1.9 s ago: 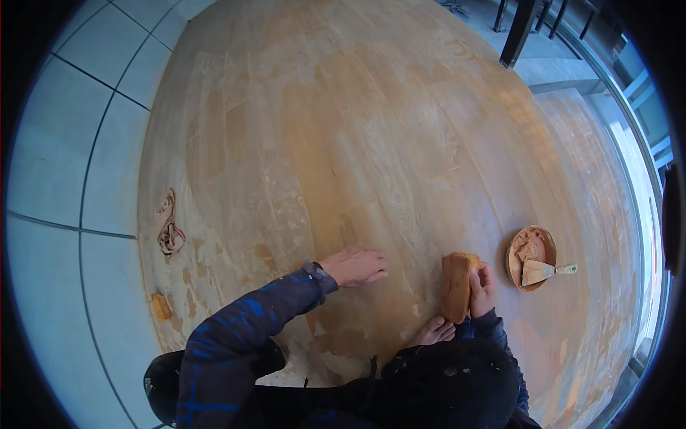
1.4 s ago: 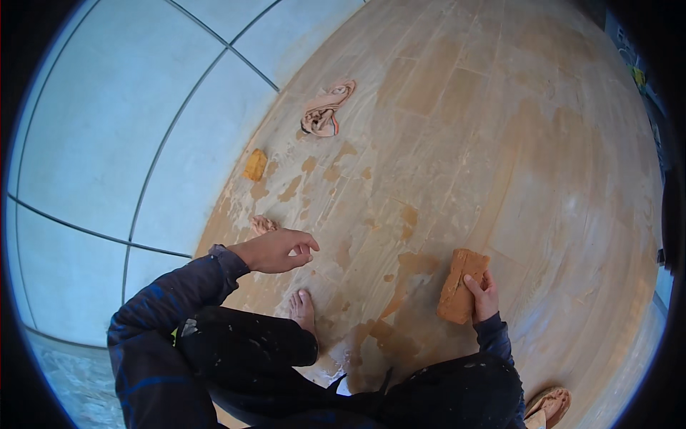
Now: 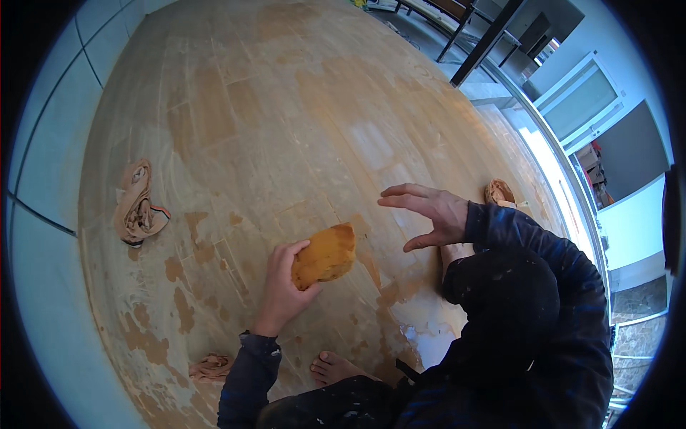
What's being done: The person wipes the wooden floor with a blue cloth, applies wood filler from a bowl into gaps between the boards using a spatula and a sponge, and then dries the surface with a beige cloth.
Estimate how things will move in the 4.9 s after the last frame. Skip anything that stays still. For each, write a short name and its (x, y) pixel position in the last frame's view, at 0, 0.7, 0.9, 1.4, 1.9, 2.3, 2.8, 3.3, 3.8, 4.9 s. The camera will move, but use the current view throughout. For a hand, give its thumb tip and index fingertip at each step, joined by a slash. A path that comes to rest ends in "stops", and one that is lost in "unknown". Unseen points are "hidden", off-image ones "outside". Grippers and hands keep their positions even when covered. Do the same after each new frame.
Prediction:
yellow-orange sponge: (324, 255) (437, 180) (452, 130) (435, 145) (468, 132) (427, 190) (480, 136) (372, 230) (420, 113) (344, 151)
left hand: (313, 281)/(305, 244) (229, 331)/(219, 322) (249, 332)/(240, 327) (389, 267)/(392, 257) (396, 273)/(406, 257) (401, 262)/(412, 249) (369, 301)/(375, 295) (285, 390)/(288, 391) outside outside
right hand: (408, 247)/(382, 201) (425, 177)/(423, 174) (446, 135)/(453, 125) (414, 165)/(412, 153) (466, 141)/(465, 133) (402, 222)/(395, 207) (477, 131)/(479, 133) (354, 265)/(342, 257) (418, 120)/(421, 114) (350, 172)/(338, 167)

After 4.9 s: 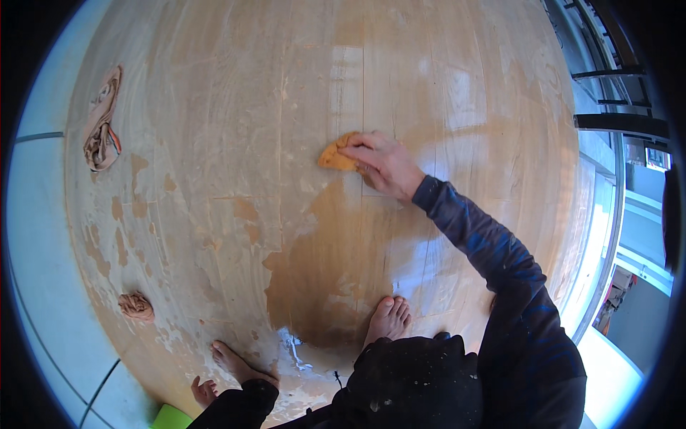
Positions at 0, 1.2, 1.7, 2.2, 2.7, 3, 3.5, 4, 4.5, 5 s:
yellow-orange sponge: (341, 153) (277, 78) (297, 270) (262, 79) (353, 25) (321, 26) (285, 80) (302, 341) (247, 142) (234, 196)
small crumpled tan rag: (136, 307) (136, 307) (136, 307) (136, 307) (136, 307) (136, 307) (136, 307) (136, 307) (140, 303) (171, 378)
left hand: (203, 381)/(194, 374) (208, 384)/(193, 378) (212, 382)/(201, 377) (217, 386)/(204, 379) (216, 391)/(205, 384) (210, 385)/(198, 377) (215, 383)/(204, 376) (202, 365)/(192, 356) (156, 305)/(141, 302) (176, 374)/(175, 380)
right hand: (360, 165)/(344, 152) (283, 119)/(269, 103) (316, 261)/(289, 256) (272, 76)/(268, 65) (351, 37)/(356, 32) (318, 43)/(314, 38) (304, 68)/(297, 56) (306, 335)/(290, 332) (263, 156)/(249, 136) (251, 206)/(234, 182)

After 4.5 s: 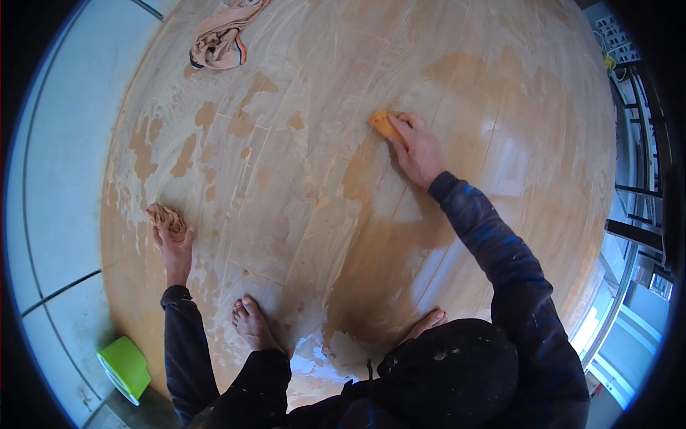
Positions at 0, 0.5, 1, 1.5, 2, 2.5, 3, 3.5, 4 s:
yellow-orange sponge: (386, 125) (363, 166) (329, 373) (374, 206) (455, 89) (401, 54) (305, 191) (419, 58) (212, 258)
small crumpled tan rag: (167, 222) (155, 315) (200, 359) (207, 364) hidden hidden hidden hidden hidden
beige cloth with orange trim: (223, 36) (223, 36) (223, 36) (223, 36) (223, 36) (223, 36) (252, 5) (439, 31) (439, 31)
left hand: (183, 233)/(167, 222) (160, 314)/(156, 319) (249, 300)/(244, 295) (243, 300)/(244, 297) (174, 276)/(169, 265) (237, 67)/(226, 36) outside/(234, 4) outside (126, 187)/(127, 182)
right hand: (393, 145)/(390, 122) (377, 182)/(374, 153) (327, 363)/(315, 362) (384, 225)/(377, 206) (454, 97)/(461, 81) (410, 74)/(412, 57) (307, 214)/(314, 191) (426, 74)/(436, 56) (219, 263)/(205, 249)

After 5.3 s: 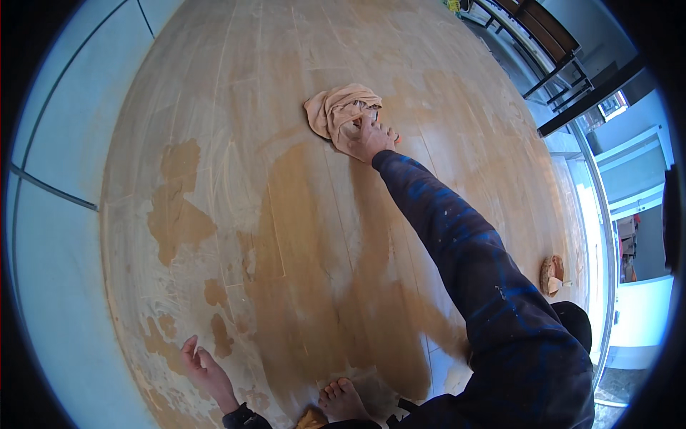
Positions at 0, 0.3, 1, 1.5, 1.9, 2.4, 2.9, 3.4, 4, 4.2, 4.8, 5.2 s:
beige cloth with orange trim: (345, 118) (367, 118) (597, 168) (498, 256) (485, 208) (316, 191) (386, 303) (367, 214) (251, 270) (293, 320) (293, 259) (216, 183)
left hand: (201, 350)/(193, 339) (296, 220)/(276, 182) (528, 157)/(497, 153) (491, 300)/(495, 284) (484, 256)/(487, 233) (368, 251)/(347, 229) (422, 354)/(410, 339) (399, 270)/(385, 249) (274, 357)/(258, 335) (301, 387)/(294, 366) (314, 353)/(306, 327) (273, 241)/(251, 216)
right hand: (351, 135)/(358, 126) (369, 101)/(369, 117) (649, 141)/(640, 143) (522, 224)/(532, 214) (483, 173)/(501, 162) (273, 176)/(269, 140) (379, 253)/(370, 248) (353, 177)/(361, 146) (222, 270)/(222, 227) (274, 311)/(269, 274) (286, 249)/(290, 221) (185, 177)/(188, 149)

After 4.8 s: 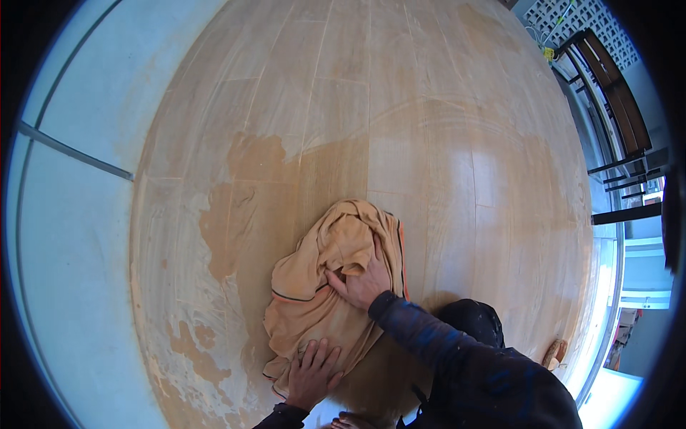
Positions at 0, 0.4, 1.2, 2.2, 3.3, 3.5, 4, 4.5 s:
beige cloth with orange trim: (334, 284) (256, 193) (340, 297) (305, 259) (274, 219) (341, 234) (359, 101) (345, 206)
left hand: (339, 373)/(337, 348) (315, 263)/(292, 234) (350, 382)/(347, 360) (195, 225)/(179, 209) (197, 237)/(186, 217) stops
right hand: (328, 273)/(335, 242) (220, 180)/(224, 146) (353, 306)/(373, 268) (280, 267)/(288, 222) (277, 240)/(283, 218) (357, 226)/(385, 204) (346, 102)/(361, 77) (336, 216)/(345, 173)

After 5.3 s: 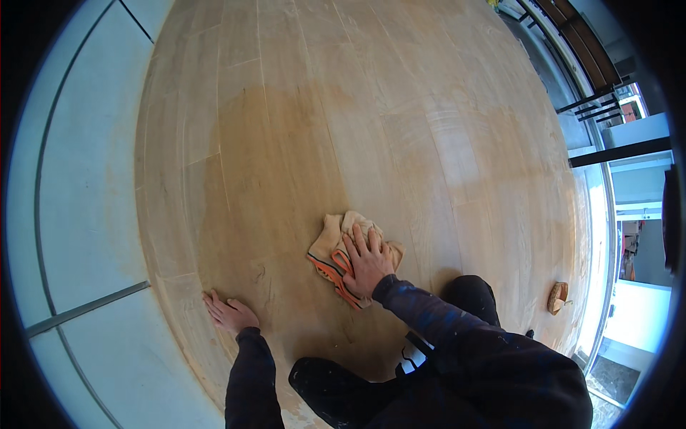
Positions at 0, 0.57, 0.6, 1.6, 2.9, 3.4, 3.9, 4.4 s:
beige cloth with orange trim: (352, 257) (324, 128) (314, 122) (236, 339) (227, 352) (285, 413) (227, 306) (185, 228)
left hand: (228, 302)/(211, 291) (235, 300)/(216, 291) (236, 299)/(217, 290) (272, 401)/(258, 400) (276, 359)/(252, 360) (324, 401)/(304, 403) (268, 330)/(240, 325) (220, 256)/(195, 248)
right hand: (347, 276)/(349, 236) (319, 132)/(315, 101) (306, 119)/(301, 90) (237, 298)/(227, 293) (230, 367)/(210, 358) (271, 415)/(260, 411) (230, 315)/(212, 290) (194, 233)/(178, 213)

